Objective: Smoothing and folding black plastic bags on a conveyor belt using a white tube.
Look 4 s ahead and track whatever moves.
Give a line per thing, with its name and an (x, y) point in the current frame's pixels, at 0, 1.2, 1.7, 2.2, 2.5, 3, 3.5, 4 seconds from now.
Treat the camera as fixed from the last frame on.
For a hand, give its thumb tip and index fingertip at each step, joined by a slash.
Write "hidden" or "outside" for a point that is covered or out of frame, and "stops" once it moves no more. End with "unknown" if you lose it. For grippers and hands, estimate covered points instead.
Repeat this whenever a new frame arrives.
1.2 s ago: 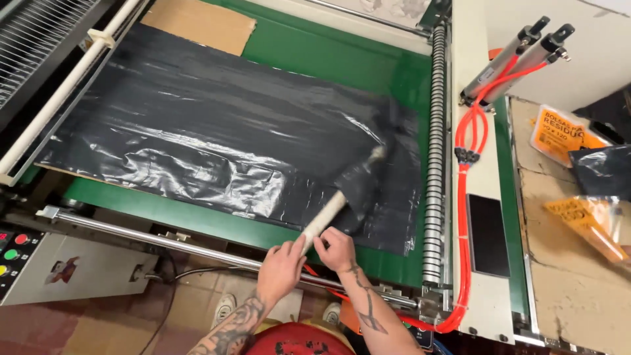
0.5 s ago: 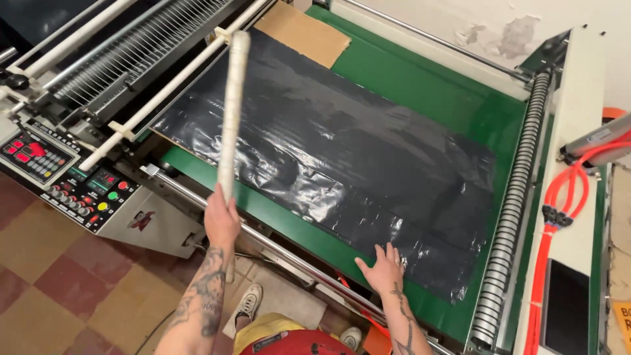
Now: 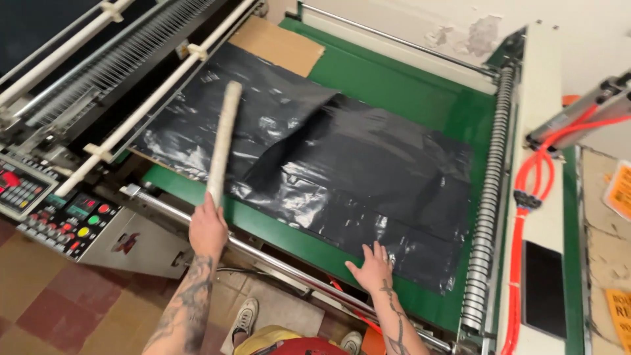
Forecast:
white tube: (219, 168) (223, 163) (227, 169) (374, 256) (321, 216) (173, 167) (275, 204) (374, 232)
stack of black plastic bags: (311, 163) (311, 163) (311, 163) (297, 162) (315, 171) (329, 169) (300, 159) (298, 149)
left hand: (221, 210)/(209, 195) (225, 215)/(212, 201) (228, 212)/(217, 197) (350, 283)/(353, 262) (291, 251)/(293, 231) (195, 200)/(175, 190) (273, 235)/(265, 216) (342, 271)/(345, 250)
right hand: (347, 262)/(365, 246) (347, 260)/(362, 247) (348, 263)/(361, 248) (353, 266)/(361, 247) (357, 254)/(362, 262) (349, 260)/(365, 249) (347, 261)/(359, 246) (361, 256)/(364, 261)

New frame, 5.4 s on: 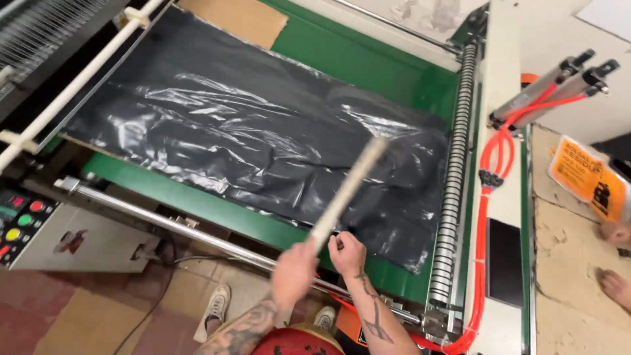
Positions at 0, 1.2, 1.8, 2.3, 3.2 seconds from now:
white tube: (330, 217) (142, 159) (143, 156) (150, 133) (107, 138)
stack of black plastic bags: (261, 138) (277, 159) (277, 159) (277, 159) hidden
left hand: (311, 259)/(307, 238) (164, 201)/(142, 190) (164, 202)/(144, 192) (147, 190)/(132, 174) (130, 183)/(103, 170)
right hand: (335, 237)/(341, 248) (324, 245)/(339, 231) (293, 274)/(289, 279) (307, 217)/(303, 216) (307, 239)/(313, 235)

